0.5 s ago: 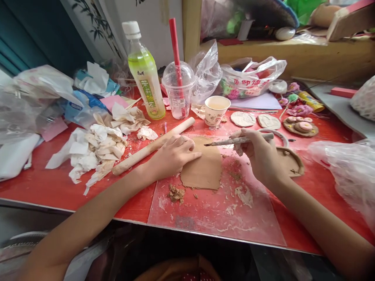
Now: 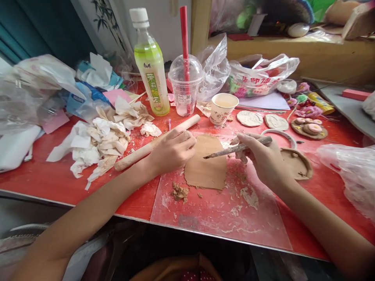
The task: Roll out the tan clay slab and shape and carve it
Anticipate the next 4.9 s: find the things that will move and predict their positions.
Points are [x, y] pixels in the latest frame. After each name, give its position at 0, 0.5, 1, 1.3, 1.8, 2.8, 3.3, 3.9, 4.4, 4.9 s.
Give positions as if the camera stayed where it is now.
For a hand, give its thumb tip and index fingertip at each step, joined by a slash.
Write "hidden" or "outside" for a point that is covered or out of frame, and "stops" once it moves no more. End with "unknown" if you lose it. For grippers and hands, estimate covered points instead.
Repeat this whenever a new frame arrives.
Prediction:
gray clay carving knife: [237, 148] [234, 149] [247, 141] [239, 145] [244, 143] [239, 140] [233, 141] [232, 142] [229, 144] [225, 146]
right hand: [240, 136]/[233, 147] [235, 137]/[236, 154] [248, 131]/[248, 142] [240, 135]/[240, 146] [244, 131]/[245, 144] [244, 134]/[248, 139] [240, 134]/[243, 140] [240, 135]/[241, 139] [238, 135]/[239, 141] [237, 136]/[240, 144]

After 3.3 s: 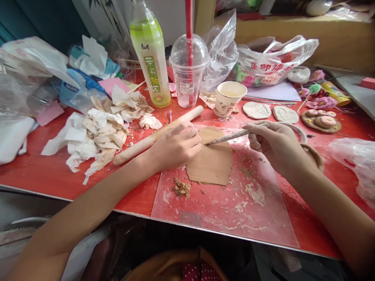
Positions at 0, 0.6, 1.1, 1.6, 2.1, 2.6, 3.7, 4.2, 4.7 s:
gray clay carving knife: [240, 134] [238, 135] [235, 137] [231, 139] [227, 142] [225, 144] [244, 133] [245, 132] [259, 123]
left hand: [196, 146]/[191, 151] [196, 146]/[191, 151] [196, 145]/[191, 150] [193, 138]/[190, 144] [190, 134]/[188, 141] [190, 136]/[190, 142] [190, 136]/[189, 143] [191, 134]/[188, 143] [194, 140]/[201, 138]
right hand: [249, 126]/[251, 133] [248, 127]/[248, 132] [246, 128]/[247, 134] [245, 129]/[247, 137] [241, 131]/[244, 140] [238, 133]/[241, 142] [254, 125]/[254, 131] [254, 124]/[256, 131] [271, 115]/[273, 120]

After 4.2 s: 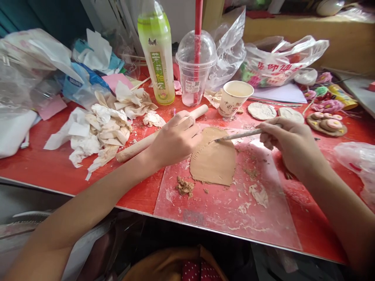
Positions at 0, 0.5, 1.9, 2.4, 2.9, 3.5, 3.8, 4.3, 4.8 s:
gray clay carving knife: [250, 133] [265, 123] [271, 121] [269, 122] [265, 129] [248, 137] [257, 139] [256, 139] [258, 144]
left hand: [196, 133]/[192, 142] [199, 139]/[205, 137] [178, 143]/[193, 157] [186, 143]/[198, 157] [185, 134]/[196, 143] [211, 151]/[208, 154] [212, 149]/[209, 152] [206, 140]/[201, 143] [191, 130]/[198, 126]
right hand: [260, 125]/[262, 132] [278, 116]/[280, 121] [286, 115]/[286, 117] [283, 115]/[286, 119] [287, 115]/[284, 121] [260, 131]/[254, 131] [245, 140]/[235, 142] [241, 138]/[242, 143] [236, 146]/[234, 149]

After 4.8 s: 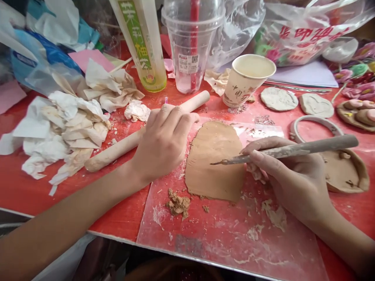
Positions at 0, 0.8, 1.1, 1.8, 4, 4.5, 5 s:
gray clay carving knife: [284, 151] [269, 154] [268, 155] hidden [269, 146] [267, 147] [279, 134]
left hand: [186, 128]/[195, 121] [193, 132]/[196, 133] [194, 133]/[197, 135] [193, 134]/[195, 139] [195, 136]/[195, 137] [195, 137]/[196, 136] [195, 137]/[195, 139]
right hand: [248, 152]/[246, 155] [243, 157]/[242, 163] [239, 158]/[240, 165] unknown

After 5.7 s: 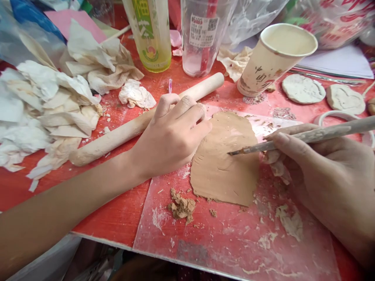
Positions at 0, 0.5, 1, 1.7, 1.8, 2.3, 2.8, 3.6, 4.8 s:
gray clay carving knife: [307, 137] [323, 134] [312, 152] [299, 162] [298, 162] [294, 174] [290, 177] [287, 179] [285, 189]
right hand: [272, 139]/[265, 144] [289, 134]/[283, 124] [268, 149]/[261, 138] [255, 158]/[249, 143] [255, 158]/[247, 145] [252, 159]/[243, 145] [252, 160]/[243, 149] [252, 161]/[242, 149] [251, 168]/[246, 159]

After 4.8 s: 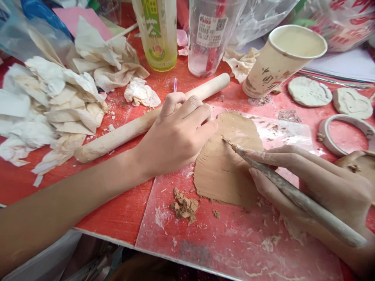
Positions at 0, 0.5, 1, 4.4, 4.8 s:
gray clay carving knife: [292, 191] [296, 211] [309, 184] hidden [358, 147]
left hand: [210, 130]/[209, 134] [210, 131]/[212, 135] [209, 131]/[210, 134] [205, 132]/[207, 135] [201, 140]/[231, 136]
right hand: [256, 170]/[252, 160] [254, 179]/[246, 173] [277, 166]/[258, 164] unknown

